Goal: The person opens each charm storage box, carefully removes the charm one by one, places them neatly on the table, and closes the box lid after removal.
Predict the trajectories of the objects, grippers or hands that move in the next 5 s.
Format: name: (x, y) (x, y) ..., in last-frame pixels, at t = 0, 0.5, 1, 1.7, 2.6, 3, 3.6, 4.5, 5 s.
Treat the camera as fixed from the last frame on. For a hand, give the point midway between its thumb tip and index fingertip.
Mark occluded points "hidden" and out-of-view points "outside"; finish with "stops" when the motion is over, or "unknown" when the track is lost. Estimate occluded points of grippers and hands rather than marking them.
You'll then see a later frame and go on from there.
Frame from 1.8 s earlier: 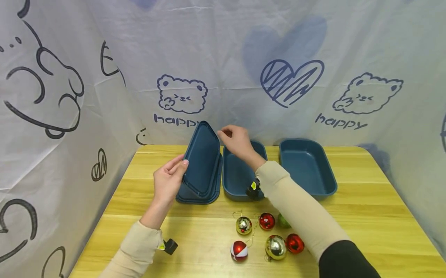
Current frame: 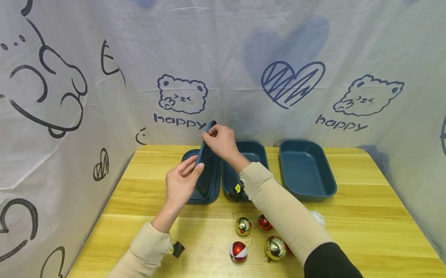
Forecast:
dark blue box lid: (207, 161) (213, 158) (218, 155) (223, 154) (229, 160) (234, 161) (241, 166) (244, 166) (245, 166)
left hand: (201, 158) (209, 159) (217, 160) (227, 165) (212, 170) (212, 170) (217, 168) (222, 168) (223, 168)
right hand: (205, 136) (213, 135) (218, 135) (228, 139) (240, 139) (248, 143) (259, 152) stops

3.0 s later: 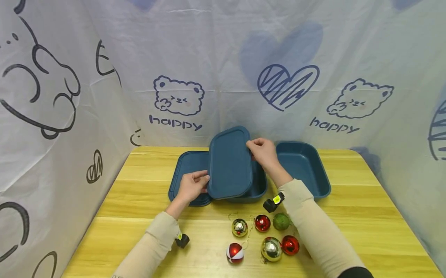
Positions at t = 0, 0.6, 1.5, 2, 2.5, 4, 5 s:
dark blue box lid: (231, 163) (237, 167) (239, 167) (242, 167) stops
left hand: (208, 172) (213, 170) (218, 170) (219, 170) (220, 170) (201, 173) (170, 182)
right hand: (245, 144) (255, 153) (257, 155) (257, 155) (257, 156) (282, 152) (318, 165)

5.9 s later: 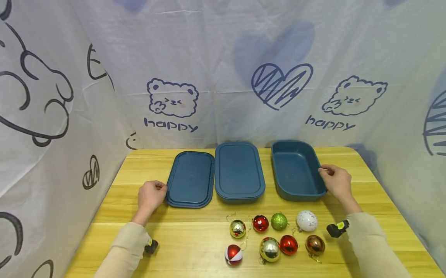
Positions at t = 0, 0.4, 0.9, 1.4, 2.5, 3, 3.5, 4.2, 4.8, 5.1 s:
dark blue box lid: (191, 179) (189, 177) (191, 176) (188, 164) (226, 145) (244, 149) (255, 154) (262, 159) stops
left hand: (167, 185) (167, 179) (173, 174) (170, 164) (208, 143) (230, 145) (243, 147) (251, 152) stops
right hand: (315, 166) (315, 166) (314, 166) (313, 165) (312, 164) (312, 164) (312, 165) (304, 145) (255, 129) (250, 130)

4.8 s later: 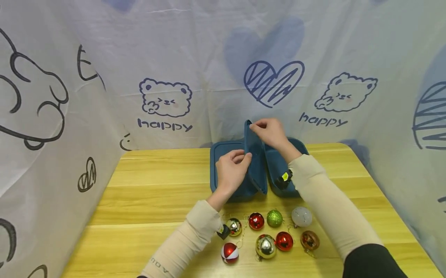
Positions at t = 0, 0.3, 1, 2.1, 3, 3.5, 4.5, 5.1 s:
dark blue box lid: (256, 158) (256, 157) (258, 157) (264, 151) (279, 158) (283, 160) (283, 164) (282, 166)
left hand: (246, 151) (247, 151) (253, 154) (267, 157) (259, 164) (263, 165) (268, 165) (263, 164)
right hand: (249, 128) (244, 129) (250, 130) (266, 132) (285, 135) (293, 140) (297, 147) (298, 150)

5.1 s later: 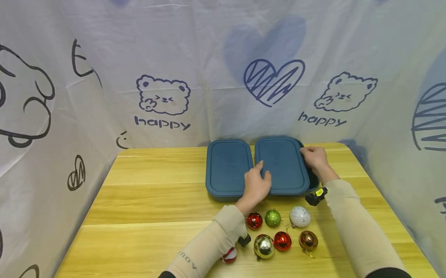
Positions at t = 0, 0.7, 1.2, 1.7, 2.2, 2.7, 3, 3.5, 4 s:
dark blue box lid: (282, 165) (287, 164) stops

